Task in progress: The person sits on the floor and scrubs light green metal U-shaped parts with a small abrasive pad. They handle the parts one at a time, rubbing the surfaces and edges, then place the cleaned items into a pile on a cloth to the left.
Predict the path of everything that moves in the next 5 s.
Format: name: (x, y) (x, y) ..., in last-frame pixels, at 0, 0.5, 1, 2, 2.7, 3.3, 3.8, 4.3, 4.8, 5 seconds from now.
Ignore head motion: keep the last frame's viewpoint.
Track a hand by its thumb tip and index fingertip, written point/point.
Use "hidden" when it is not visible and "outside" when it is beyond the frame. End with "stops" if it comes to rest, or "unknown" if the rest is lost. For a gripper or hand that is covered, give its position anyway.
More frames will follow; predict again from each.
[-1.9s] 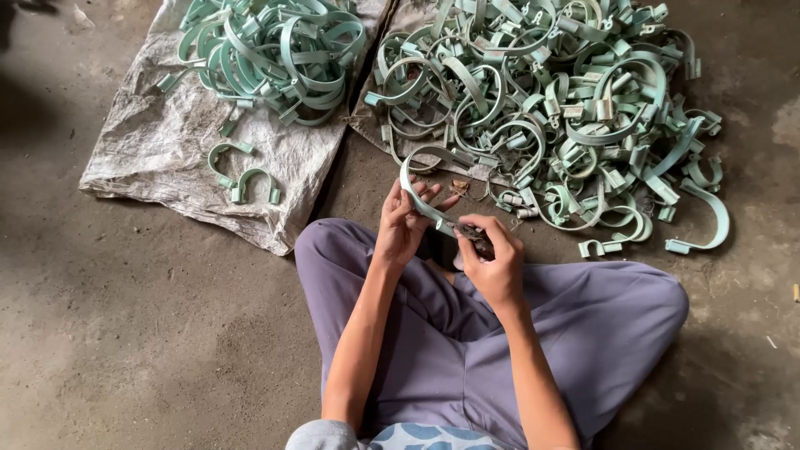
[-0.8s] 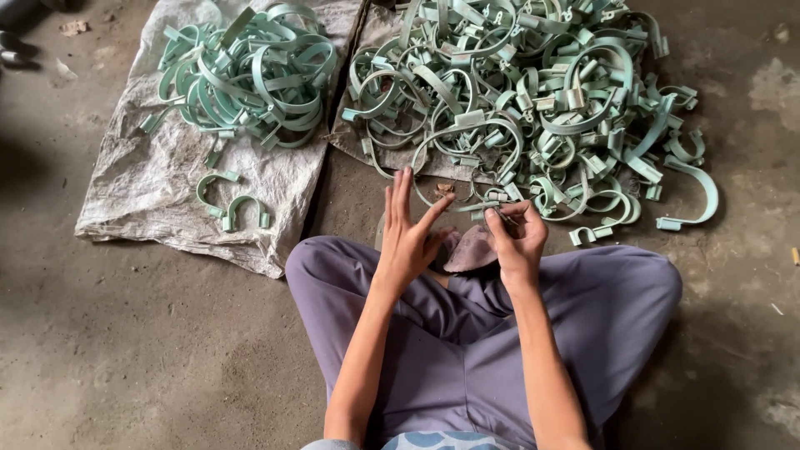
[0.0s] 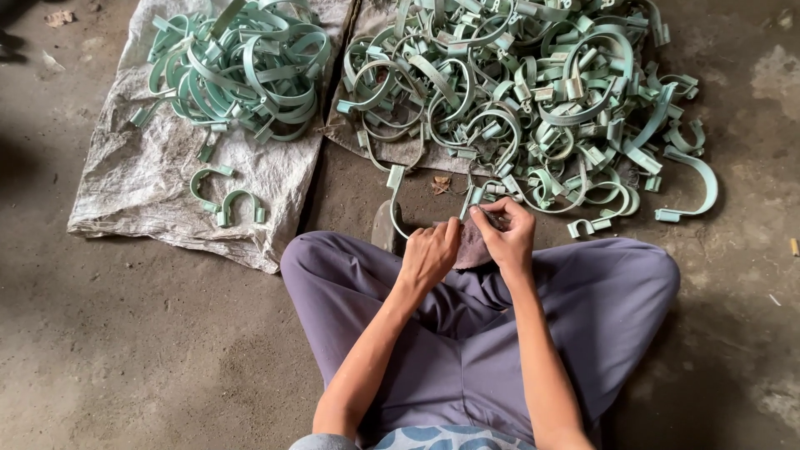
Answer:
light green U-shaped clamp: (410, 233) (417, 235) (446, 207) (458, 214) (450, 207) (430, 223) (479, 228) (498, 223) (484, 202) (473, 196)
pinkish-brown abrasive pad: (474, 243) (484, 240) (483, 239) (482, 237) (490, 228) (501, 234) (478, 238) (508, 234) (498, 229) (486, 234)
left hand: (455, 232)/(453, 231) (462, 236)/(461, 228) (460, 220)/(450, 224) (445, 217)/(444, 240) (448, 224)/(450, 234) (459, 233)/(457, 227) (465, 240)/(469, 245) (473, 238)/(469, 245) (464, 231)/(456, 243) (454, 226)/(455, 236)
right hand: (471, 207)/(479, 207) (487, 198)/(493, 202) (508, 195)/(512, 196) (476, 209)/(479, 206) (512, 202)/(517, 204) (530, 195)/(535, 200) (476, 204)/(482, 201) (530, 190)/(532, 194) (522, 189)/(534, 192) (483, 201)/(496, 198)

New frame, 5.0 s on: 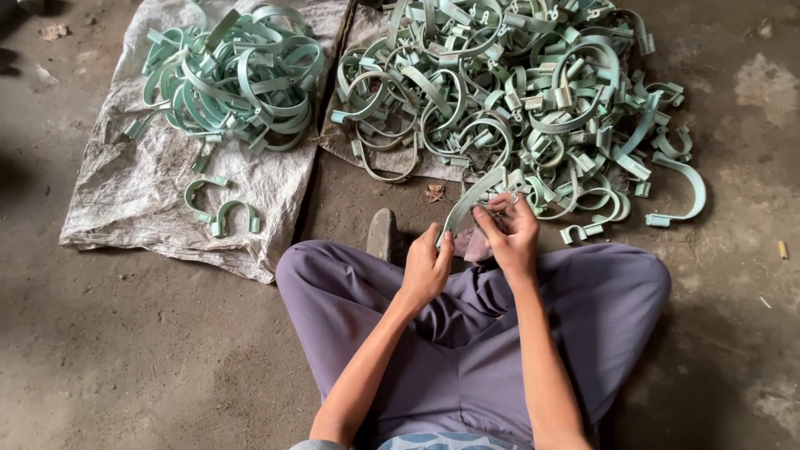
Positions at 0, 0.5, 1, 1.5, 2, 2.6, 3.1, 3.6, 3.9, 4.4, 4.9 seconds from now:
light green U-shaped clamp: (465, 204) (444, 194) (438, 186) (444, 186) (443, 179) (451, 180) (450, 179) (439, 181) (448, 199) (450, 185) (440, 192)
pinkish-brown abrasive pad: (479, 241) (455, 240) (434, 244) (447, 247) (455, 248) (456, 248) (464, 219) (483, 200) (466, 222) (474, 208) (447, 256)
left hand: (446, 233)/(448, 243) (430, 231)/(440, 235) (418, 231)/(428, 233) (423, 232)/(433, 233) (424, 232)/(431, 230) (432, 235)/(437, 230) (430, 232)/(432, 237) (424, 227)/(423, 235) (442, 228)/(438, 239) (423, 225)/(423, 238) (425, 227)/(427, 224)
right hand: (475, 209)/(488, 205) (445, 214)/(438, 204) (426, 222)/(415, 219) (454, 227)/(434, 219) (448, 236)/(428, 224) (462, 231)/(439, 224) (450, 218)/(436, 219) (446, 215)/(428, 205) (474, 181)/(449, 167) (451, 209)/(436, 192) (439, 239)/(431, 229)

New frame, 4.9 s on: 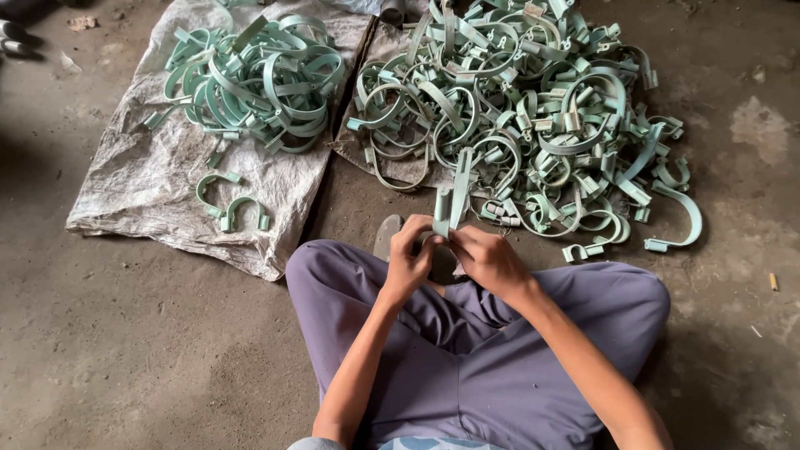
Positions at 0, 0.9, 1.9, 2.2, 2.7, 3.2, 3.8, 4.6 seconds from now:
light green U-shaped clamp: (458, 200) (464, 207) (458, 225) (449, 244) (442, 245) (442, 248) (432, 230) (452, 214)
pinkish-brown abrasive pad: (458, 262) (460, 259) (473, 260) (518, 224) (525, 244) (489, 259) (480, 264) (475, 244)
left hand: (440, 232)/(442, 229) (441, 240)/(441, 244) (448, 241)/(446, 241) (435, 230)/(438, 231) (409, 219)/(414, 217) (410, 221)/(418, 216) (447, 235)/(441, 214) (446, 242)/(458, 221)
right hand: (451, 246)/(443, 236) (473, 240)/(462, 238) (483, 243)/(465, 234) (545, 192)/(531, 178) (556, 198)/(545, 183) (503, 198)/(497, 205) (499, 214)/(494, 232) (461, 227)/(459, 217)

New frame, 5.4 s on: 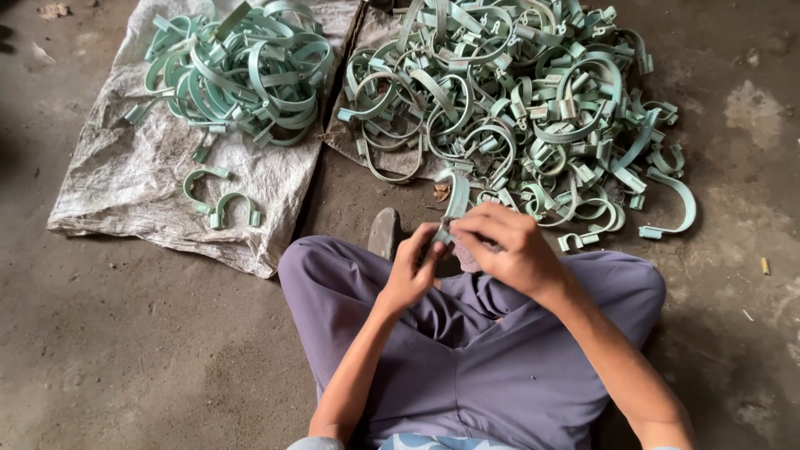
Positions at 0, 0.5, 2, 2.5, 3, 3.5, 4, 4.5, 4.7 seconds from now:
light green U-shaped clamp: (456, 200) (449, 208) (450, 203) (447, 206) (447, 213) (457, 220) (473, 217) (475, 204) (470, 200)
pinkish-brown abrasive pad: (470, 252) (473, 266) (469, 255) (464, 257) (469, 257) (474, 256) (487, 244) (477, 251) (477, 247)
right hand: (453, 227)/(448, 229) (471, 202)/(458, 204) (455, 230)/(446, 229) (445, 226)/(446, 224) (449, 212)/(451, 210) (462, 210)/(464, 206) (500, 183)/(502, 184) (463, 228)/(465, 228) (477, 205)/(479, 208)

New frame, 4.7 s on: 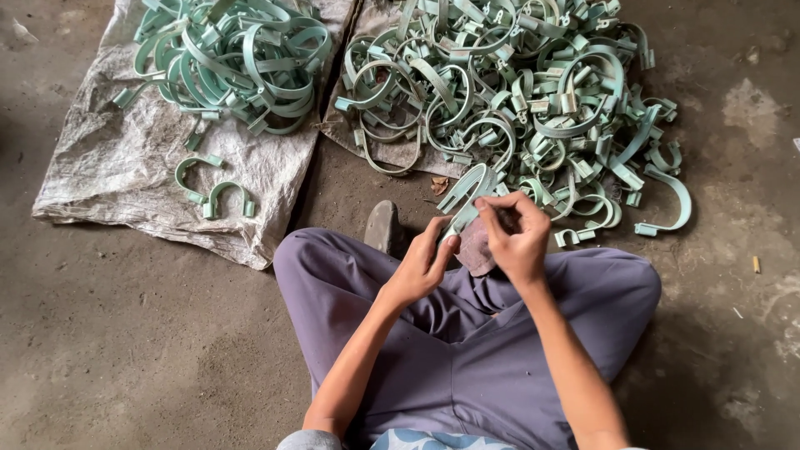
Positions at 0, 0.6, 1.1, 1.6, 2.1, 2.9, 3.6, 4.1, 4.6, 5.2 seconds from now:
light green U-shaped clamp: (472, 196) (464, 187) (462, 180) (442, 173) (446, 174) (460, 187) (460, 207) (458, 198) (480, 214) (486, 186)
pinkish-brown abrasive pad: (479, 244) (469, 246) (473, 244) (457, 249) (461, 244) (473, 242) (468, 259) (470, 260) (479, 256) (473, 259)
left hand: (453, 238)/(460, 223) (444, 235)/(452, 219) (438, 230)/(456, 216) (423, 223)/(436, 214) (423, 221)/(436, 215) (446, 238)/(450, 219) (445, 232)/(459, 210) (450, 239)/(459, 222) (462, 245)/(454, 245) (454, 244)/(457, 252)
right hand: (479, 201)/(481, 204) (462, 204)/(466, 212) (464, 226)/(468, 219) (442, 238)/(447, 247) (459, 222)/(459, 222) (491, 204)/(493, 209) (460, 232)/(466, 229) (461, 235)/(479, 197) (468, 241)/(481, 217) (478, 242)/(495, 218)

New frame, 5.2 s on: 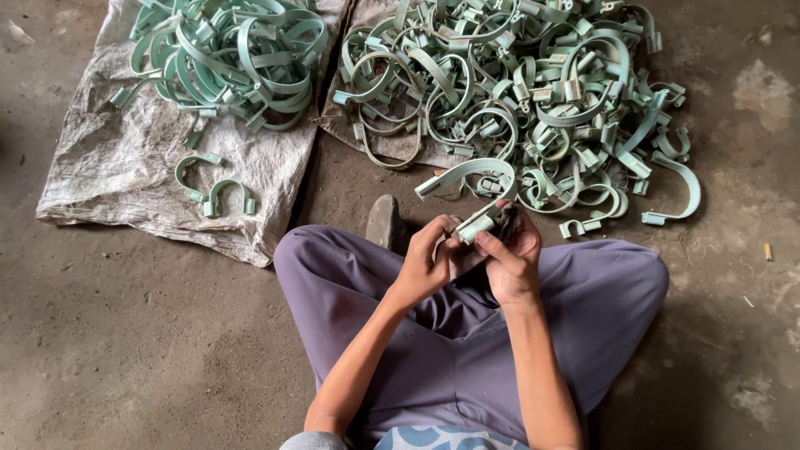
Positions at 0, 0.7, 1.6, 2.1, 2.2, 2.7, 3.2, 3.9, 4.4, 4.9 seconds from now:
light green U-shaped clamp: (488, 175) (490, 168) (449, 192) (425, 206) (436, 229) (442, 234) (423, 226) (423, 209) (430, 210) (432, 209)
pinkish-brown abrasive pad: (475, 250) (473, 237) (465, 249) (479, 243) (482, 250) (495, 243) (532, 269) (446, 222) (446, 225) (452, 236)
left hand: (455, 234)/(458, 243) (442, 224)/(407, 174) (397, 203)/(419, 202) (397, 220)/(406, 185) (415, 226)/(414, 181) (438, 214)/(444, 227) (398, 196)/(403, 209) (407, 222)/(436, 217) (422, 229)/(443, 235) (421, 227)/(432, 239)
right hand: (480, 233)/(497, 208) (496, 242)/(508, 206) (497, 253)/(505, 212) (509, 220)/(507, 210) (490, 226)/(492, 217) (543, 209)/(533, 190) (554, 226)/(549, 207) (446, 165)/(446, 165) (452, 184)/(451, 182) (434, 210)/(433, 209)

